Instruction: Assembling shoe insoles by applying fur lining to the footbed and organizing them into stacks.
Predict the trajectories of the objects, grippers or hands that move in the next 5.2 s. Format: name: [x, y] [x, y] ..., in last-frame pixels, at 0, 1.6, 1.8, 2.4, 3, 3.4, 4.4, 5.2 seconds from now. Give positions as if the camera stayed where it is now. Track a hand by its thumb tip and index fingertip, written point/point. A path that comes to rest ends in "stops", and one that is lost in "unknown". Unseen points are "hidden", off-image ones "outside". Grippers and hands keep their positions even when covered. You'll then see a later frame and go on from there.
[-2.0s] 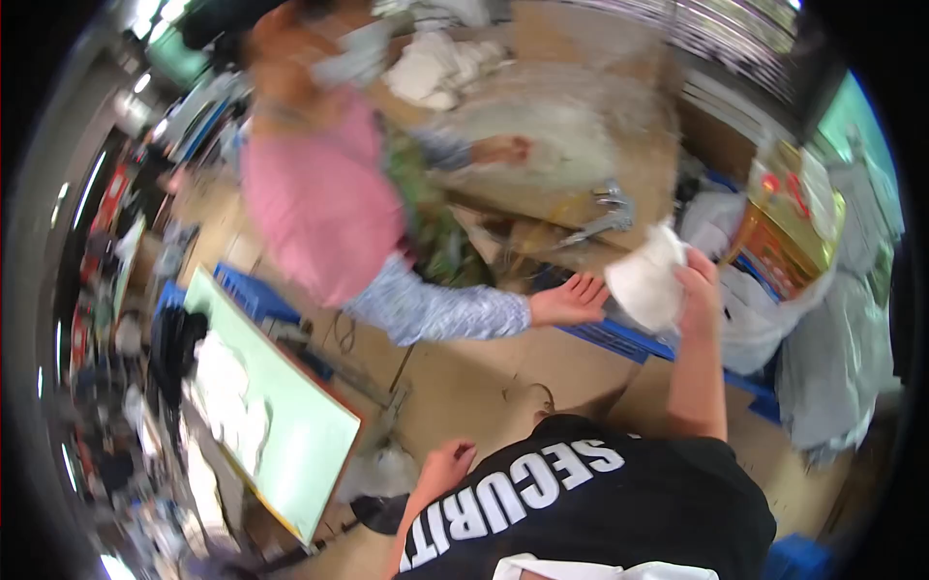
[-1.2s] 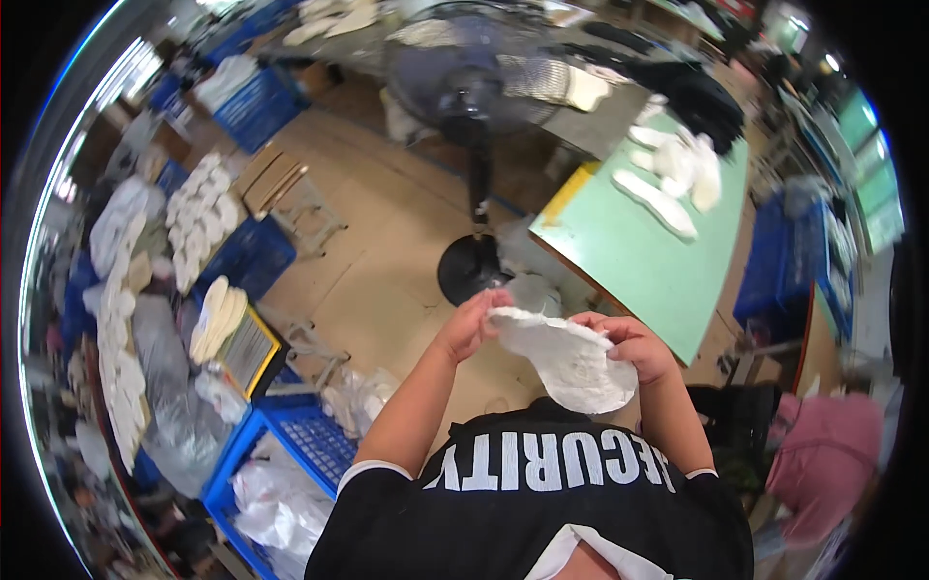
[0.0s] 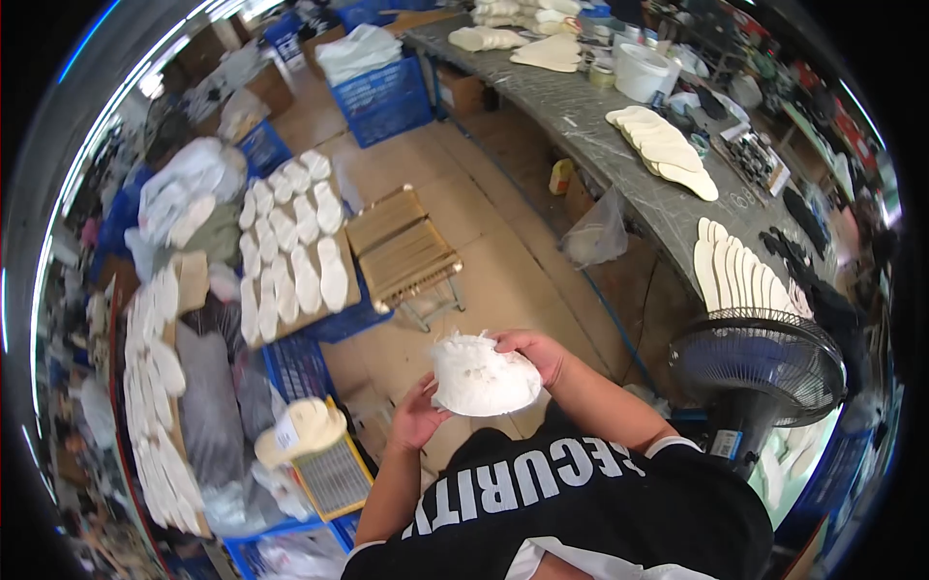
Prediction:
white fur insole lining: [483, 377] [530, 140] [533, 124] [523, 115] [541, 123] stops
cream footbed marked 6: hidden [543, 63] [543, 63] [543, 63] [551, 70] [543, 51] [528, 55] [543, 90]
left hand: [417, 386]/[435, 372] [493, 78]/[497, 77] [507, 76]/[513, 75] [521, 80]/[526, 80] [530, 74]/[531, 65] [525, 55]/[531, 56] [500, 57]/[518, 47] [517, 83]/[543, 83]
right hand: [499, 349]/[466, 351] [564, 120]/[572, 118] [562, 116]/[569, 113] [528, 95]/[532, 89] [526, 77]/[533, 74] [533, 81]/[541, 78] [534, 62]/[540, 68] [551, 117]/[557, 120]

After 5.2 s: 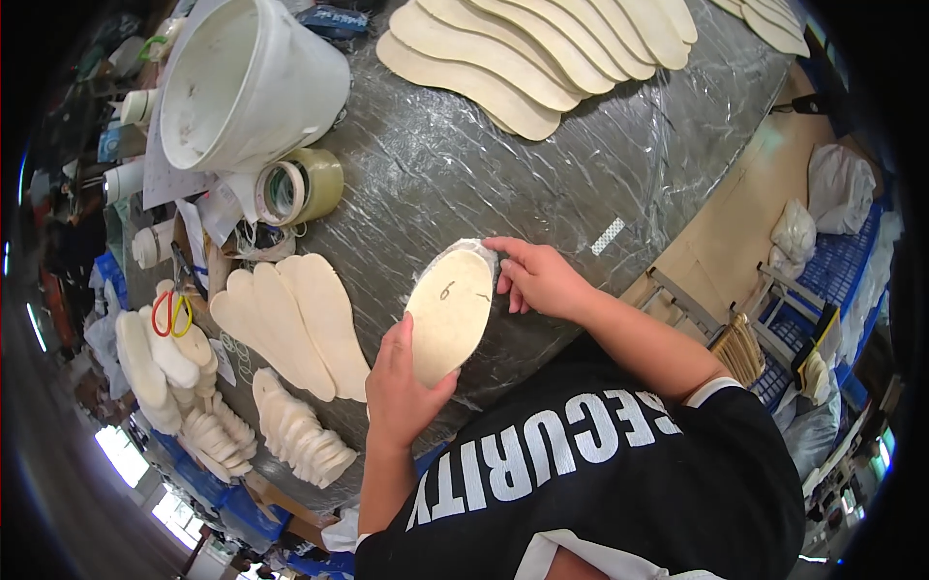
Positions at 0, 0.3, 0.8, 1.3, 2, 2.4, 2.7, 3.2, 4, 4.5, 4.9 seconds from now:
white fur insole lining: [476, 249] [476, 249] [476, 249] [476, 249] [476, 249] [476, 249] [476, 249] [452, 303] [666, 249] [779, 353] [780, 369]
cream footbed marked 6: [449, 315] [450, 307] [414, 301] [378, 316] [469, 344] [444, 320] [440, 321] [329, 400] [436, 271] [433, 251] hidden
left hand: [445, 375]/[405, 317] [444, 368]/[408, 306] [427, 360]/[371, 306] [406, 366]/[335, 328] [459, 401]/[414, 349] [413, 378]/[406, 366] [414, 376]/[408, 366] [336, 452]/[328, 445] [404, 339]/[403, 323] [408, 255]/[390, 251] [611, 193]/[604, 178]
right hand: [506, 267]/[486, 248] [505, 270]/[482, 252] [503, 267]/[481, 248] [512, 265]/[497, 249] [504, 295]/[505, 302] [482, 251]/[486, 238] [474, 249]/[477, 231] [501, 246]/[506, 232] [729, 270]/[734, 267] [790, 398]/[793, 398] [790, 401]/[792, 402]

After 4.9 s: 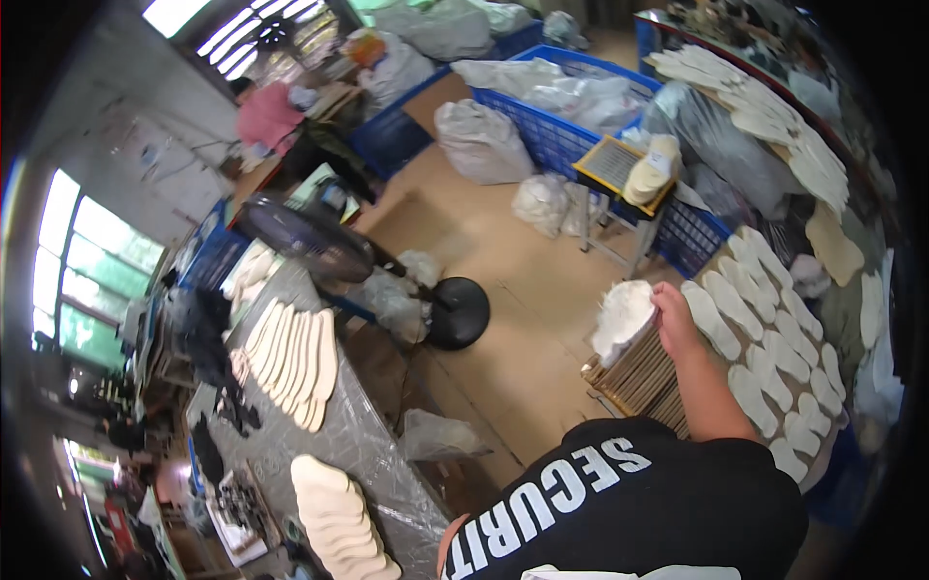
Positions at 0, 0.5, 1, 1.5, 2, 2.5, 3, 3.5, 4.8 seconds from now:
white fur insole lining: [623, 319] [628, 261] [628, 245] [500, 124] [468, 106] [433, 85] [354, 89] [344, 84] [345, 112]
left hand: [440, 530]/[435, 526] [414, 451]/[411, 446] [417, 349]/[417, 350] [412, 284]/[411, 290] [407, 215]/[408, 221] [390, 227]/[391, 232] [367, 190]/[369, 195] [351, 137]/[355, 141] [334, 128]/[334, 129]
right hand: [651, 298]/[651, 297] [644, 247]/[641, 244] [634, 222]/[633, 221] [514, 113]/[512, 112] [488, 82]/[483, 82] [434, 73]/[434, 72] [359, 77]/[358, 76] [348, 70]/[339, 77] [350, 92]/[344, 97]

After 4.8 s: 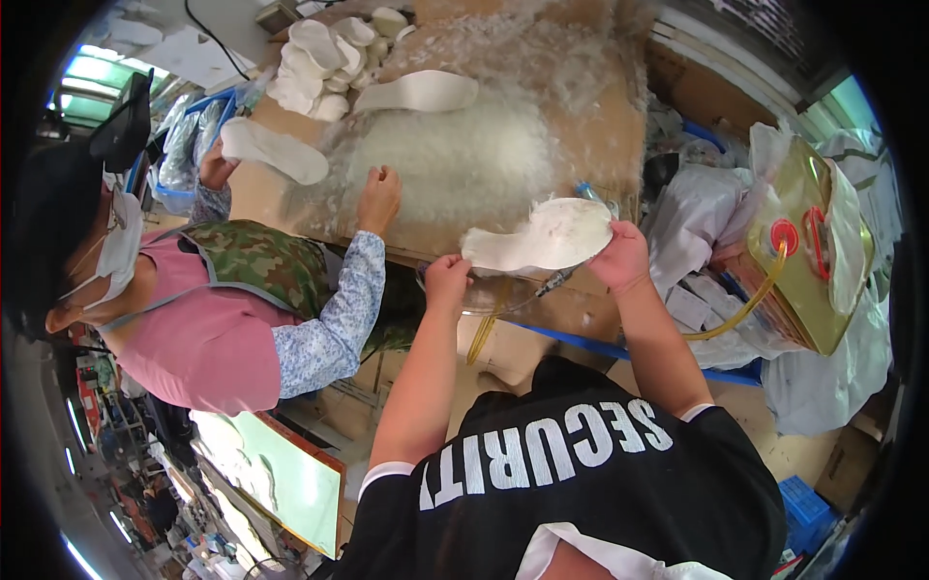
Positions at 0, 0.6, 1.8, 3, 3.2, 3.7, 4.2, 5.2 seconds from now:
white fur insole lining: [540, 239] [488, 241] [498, 229] stops
white fur insole lining: [274, 151] [274, 151] [274, 151] [407, 355] [380, 474] [375, 568] [369, 524] [353, 494]
left hand: [466, 263]/[466, 263] [417, 275]/[414, 273] [351, 275]/[356, 277] [315, 411]/[310, 378] [336, 513]/[326, 491] outside/[385, 577] [355, 550]/[354, 534] [355, 502]/[359, 503]
right hand: [613, 226]/[586, 206] [566, 236]/[564, 224] [532, 242]/[520, 246] [527, 328]/[510, 307] [433, 435]/[421, 421] [353, 556]/[347, 554] [353, 516]/[347, 513] [325, 495]/[323, 492]

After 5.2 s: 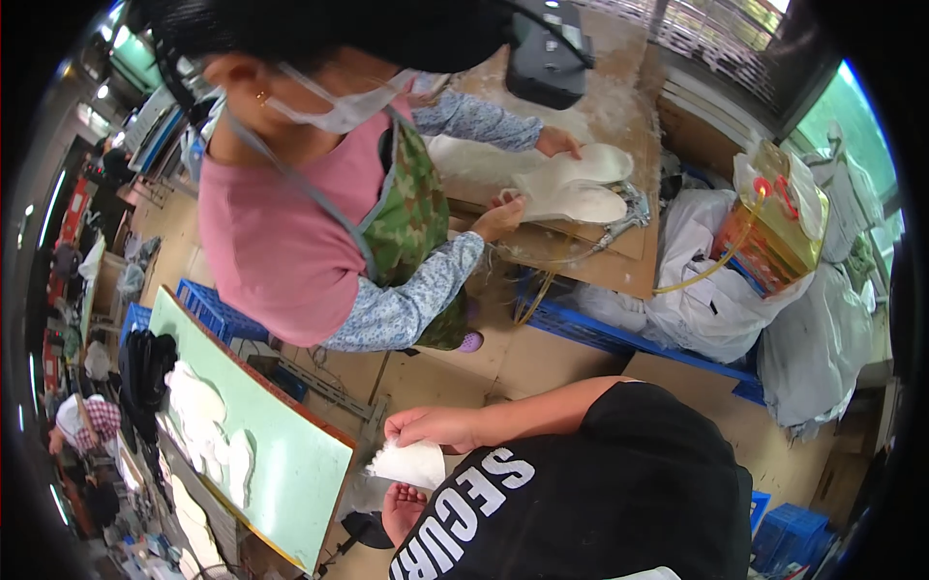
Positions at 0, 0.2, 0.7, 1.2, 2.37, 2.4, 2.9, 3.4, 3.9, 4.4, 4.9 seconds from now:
white fur insole lining: [408, 464] [398, 493] outside outside outside outside outside outside outside outside outside
left hand: [390, 488]/[396, 489] [398, 513]/[403, 513] outside outside outside outside outside outside outside outside outside
right hand: [395, 449]/[393, 446] [379, 481]/[373, 480] outside outside outside outside outside outside outside outside outside

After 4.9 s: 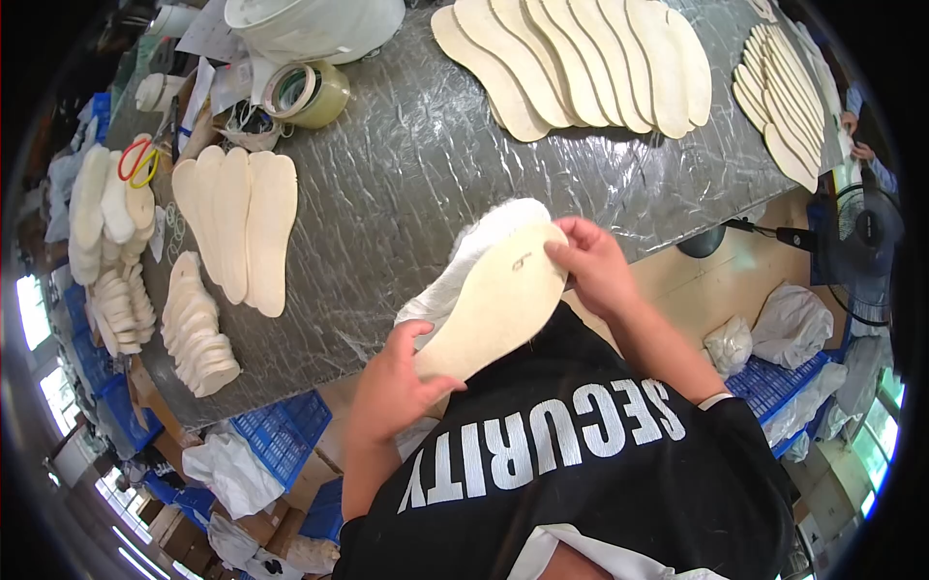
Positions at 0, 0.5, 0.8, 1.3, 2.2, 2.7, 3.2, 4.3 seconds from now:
cream footbed marked 6: [496, 302] [480, 288] [498, 259] [500, 256] [501, 251] [484, 275] [471, 292] [477, 295]
white fur insole lining: [472, 249] [472, 249] [472, 249] [472, 249] [472, 249] [472, 249] [472, 249] [405, 314]
left hand: [445, 370]/[425, 341] [462, 352]/[436, 296] [471, 325]/[451, 260] unknown
right hand: [547, 246]/[541, 234] [580, 237]/[568, 217] [556, 243]/[535, 220] [554, 240]/[530, 221] [549, 246]/[538, 213] [524, 308]/[486, 235] [535, 310]/[501, 228] [441, 306]/[428, 301]

